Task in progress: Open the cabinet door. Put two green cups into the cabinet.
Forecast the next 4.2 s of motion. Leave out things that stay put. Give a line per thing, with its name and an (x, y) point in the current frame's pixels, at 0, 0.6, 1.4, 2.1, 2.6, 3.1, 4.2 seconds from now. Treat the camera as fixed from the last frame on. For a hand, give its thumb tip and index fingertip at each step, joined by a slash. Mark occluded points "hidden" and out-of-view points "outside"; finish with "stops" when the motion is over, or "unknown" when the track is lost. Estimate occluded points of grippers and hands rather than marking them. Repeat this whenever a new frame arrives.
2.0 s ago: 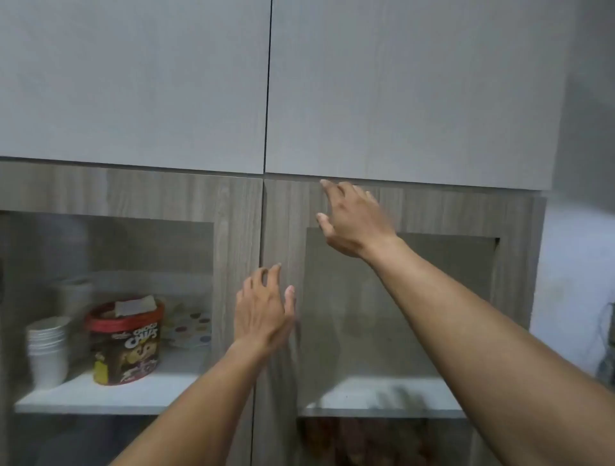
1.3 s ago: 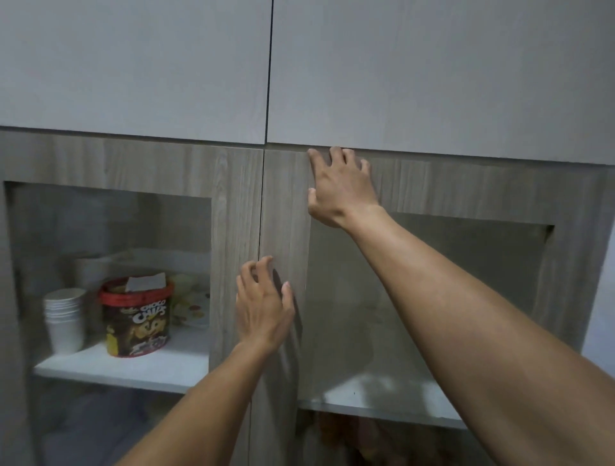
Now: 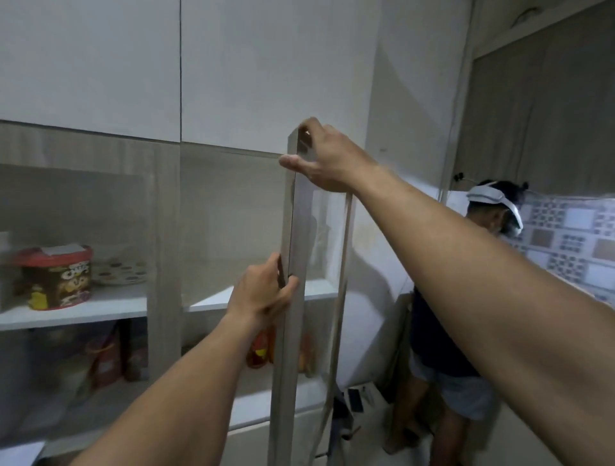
glass-panel cabinet door: (312, 327) (395, 344) (450, 311) (383, 276) stops
left hand: (294, 275)/(282, 273) (463, 302)/(426, 249) (576, 293)/(529, 240) (551, 263)/(534, 233) (389, 236)/(377, 212) (189, 264)/(170, 236) outside
right hand: (281, 157)/(300, 133) (463, 173)/(460, 143) (576, 213)/(578, 172) (572, 204)/(559, 171) (425, 219)/(420, 192) (233, 247)/(234, 218) outside

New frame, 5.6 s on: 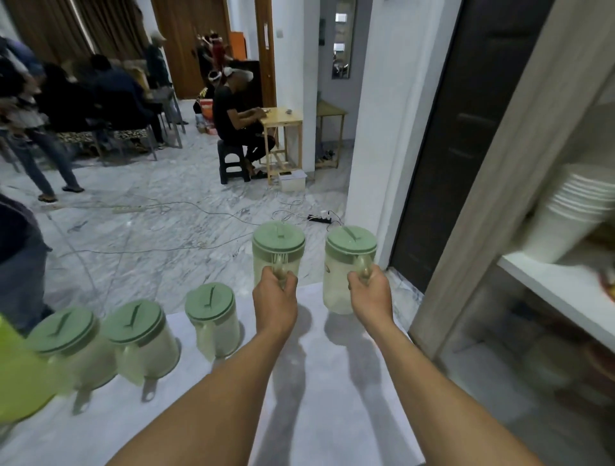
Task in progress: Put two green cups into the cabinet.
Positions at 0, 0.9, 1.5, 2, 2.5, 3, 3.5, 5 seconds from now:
green lidded cup: (278, 259) (434, 317) hidden hidden hidden hidden hidden hidden
left hand: (288, 271)/(284, 279) (509, 312)/(471, 329) unknown

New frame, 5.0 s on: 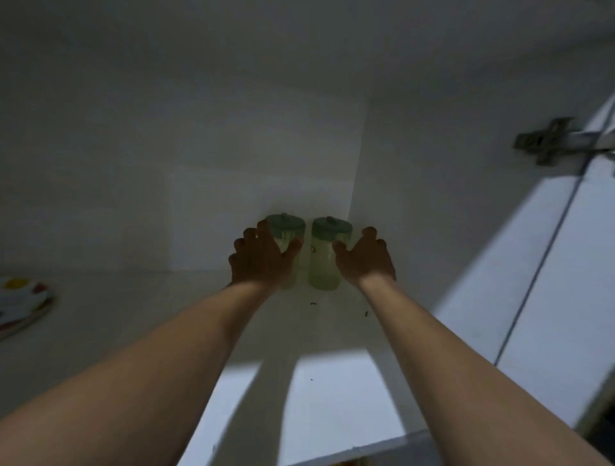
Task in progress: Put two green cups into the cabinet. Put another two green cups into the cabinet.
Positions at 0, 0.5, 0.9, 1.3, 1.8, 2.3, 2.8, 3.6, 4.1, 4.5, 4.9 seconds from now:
left hand: (299, 235)/(265, 221) (247, 208)/(213, 162) unknown
right hand: (336, 238)/(365, 230) (296, 203)/(332, 180) outside/(142, 182) unknown

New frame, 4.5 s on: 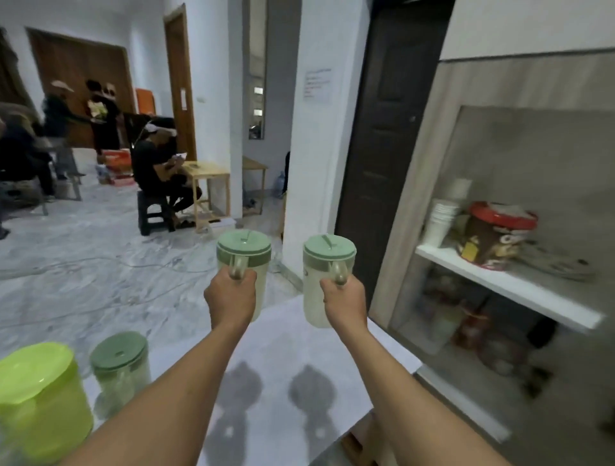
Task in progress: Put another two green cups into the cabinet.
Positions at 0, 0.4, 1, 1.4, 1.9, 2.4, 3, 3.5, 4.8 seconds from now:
green lidded cup: (328, 279) (489, 277) outside outside outside outside outside outside outside
green lidded cup: (244, 271) (366, 245) outside outside outside outside outside outside outside
left hand: (247, 271)/(246, 281) (376, 237)/(371, 250) outside outside outside outside outside outside outside
right hand: (326, 284)/(328, 290) (499, 267)/(496, 277) outside outside outside outside outside outside outside

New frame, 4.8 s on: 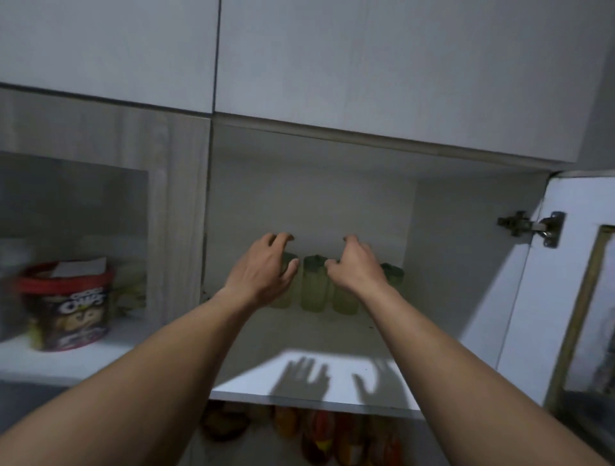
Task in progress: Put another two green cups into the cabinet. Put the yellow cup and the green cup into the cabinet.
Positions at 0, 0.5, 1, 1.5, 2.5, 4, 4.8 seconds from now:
left hand: (298, 259)/(289, 238) (42, 307)/(30, 269) unknown
right hand: (330, 260)/(346, 242) (161, 281)/(199, 240) unknown

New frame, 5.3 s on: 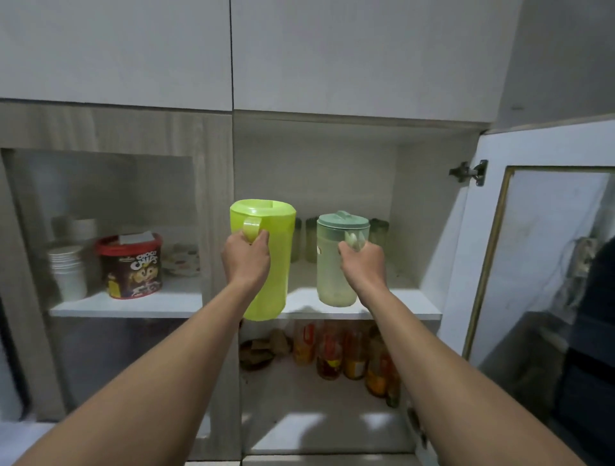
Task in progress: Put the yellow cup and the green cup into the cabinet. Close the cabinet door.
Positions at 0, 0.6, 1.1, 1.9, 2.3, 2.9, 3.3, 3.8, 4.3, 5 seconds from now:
glass-panel cabinet door: (543, 298) (543, 298) (543, 298) (543, 298) (543, 298) (543, 298) (543, 298) (600, 334) (612, 370) (488, 317)
green lidded cup: (340, 259) (350, 247) (345, 247) (344, 244) (342, 244) (342, 244) (342, 244) hidden hidden hidden
yellow lidded pitcher cup: (262, 258) (298, 245) (305, 243) (304, 240) (300, 240) (300, 240) hidden hidden hidden hidden
left hand: (260, 228)/(262, 248) (298, 225)/(299, 238) (308, 228)/(306, 237) (317, 227)/(301, 227) (325, 216)/(310, 217) (428, 198)/(418, 194) outside outside outside outside/(594, 47)
right hand: (343, 247)/(342, 257) (353, 240)/(350, 246) (344, 245)/(345, 250) (335, 244)/(347, 246) (358, 240)/(368, 235) (465, 232)/(480, 212) outside outside unknown

